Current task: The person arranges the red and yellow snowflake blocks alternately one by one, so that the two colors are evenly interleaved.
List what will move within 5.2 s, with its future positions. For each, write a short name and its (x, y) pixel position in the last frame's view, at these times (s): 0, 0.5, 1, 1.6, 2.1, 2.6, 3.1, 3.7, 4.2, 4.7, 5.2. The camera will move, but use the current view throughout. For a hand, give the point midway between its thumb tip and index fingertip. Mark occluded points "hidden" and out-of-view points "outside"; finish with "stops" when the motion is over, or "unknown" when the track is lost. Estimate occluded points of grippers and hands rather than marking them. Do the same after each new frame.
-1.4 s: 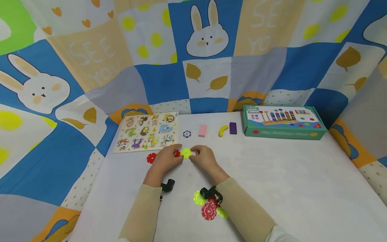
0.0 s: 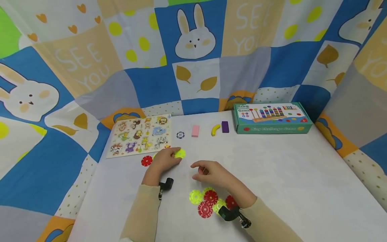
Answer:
red snowflake block: (210, 198) (210, 198) (211, 198) (212, 201) (216, 181) (211, 155) (201, 138) (194, 130) (193, 137) (192, 149) (191, 151)
right hand: (192, 174) (206, 194) (211, 200) (214, 199) (215, 180) (212, 155) (203, 138) (195, 129) (194, 136) (193, 148) (194, 151)

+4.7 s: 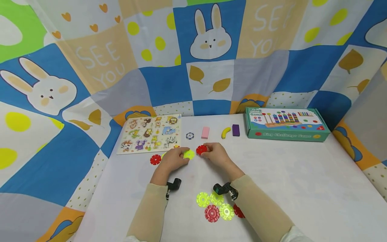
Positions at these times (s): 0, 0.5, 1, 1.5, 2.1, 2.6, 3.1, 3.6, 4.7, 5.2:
yellow snowflake block: (217, 198) (217, 198) (217, 198) (217, 198) (217, 198) (217, 197) (220, 183) (220, 157) (214, 144) (211, 150)
left hand: (190, 155) (190, 155) (199, 154) stops
right hand: (203, 150) (203, 153) (205, 154) (206, 160) (215, 199) (217, 200) (217, 181) (222, 155) (216, 145) (214, 151)

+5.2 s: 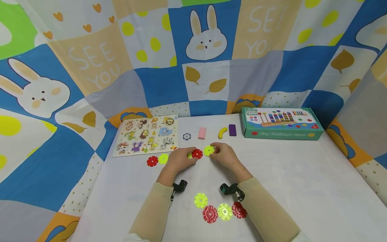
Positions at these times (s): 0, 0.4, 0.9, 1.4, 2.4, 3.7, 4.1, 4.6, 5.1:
red snowflake block: (239, 210) (239, 210) (239, 210) (239, 210) (239, 210) (241, 213) (240, 197) (236, 169) (229, 143)
left hand: (198, 155) (198, 155) (202, 154) (209, 154) stops
right hand: (211, 151) (213, 153) (213, 154) (214, 154) (226, 177) (241, 214) (237, 198) (235, 171) (232, 145)

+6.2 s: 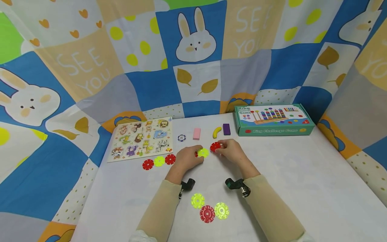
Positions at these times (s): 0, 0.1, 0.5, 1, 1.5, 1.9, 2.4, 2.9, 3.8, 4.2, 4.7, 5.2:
yellow snowflake block: (222, 210) (222, 210) (222, 210) (222, 210) (222, 210) (222, 210) (222, 210) (222, 210) (224, 212) (228, 200) (230, 174) (231, 153)
left hand: (204, 153) (204, 154) (204, 154) (206, 153) (215, 152) stops
right hand: (217, 147) (217, 148) (217, 151) (218, 152) (219, 151) (220, 158) (222, 182) (225, 212) (222, 216) (223, 201) (227, 175) (230, 152)

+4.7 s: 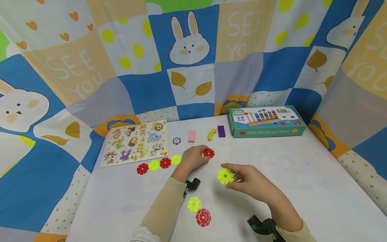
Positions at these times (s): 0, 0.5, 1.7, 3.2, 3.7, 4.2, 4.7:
yellow snowflake block: (226, 176) (226, 155) (219, 150) stops
left hand: (210, 154) (210, 154) (209, 153) (221, 152) stops
right hand: (223, 177) (225, 154) (223, 151) (227, 155) (222, 184) (201, 214) (196, 218)

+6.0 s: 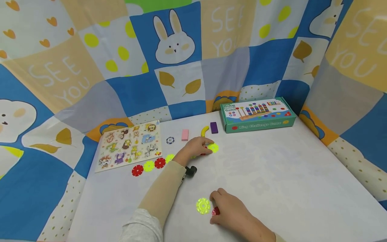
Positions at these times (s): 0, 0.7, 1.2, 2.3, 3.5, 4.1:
red snowflake block: (216, 212) (226, 214) (224, 191) (225, 136) (223, 146) (224, 146)
right hand: (212, 213) (224, 221) (222, 193) (227, 135) (227, 147) (228, 147)

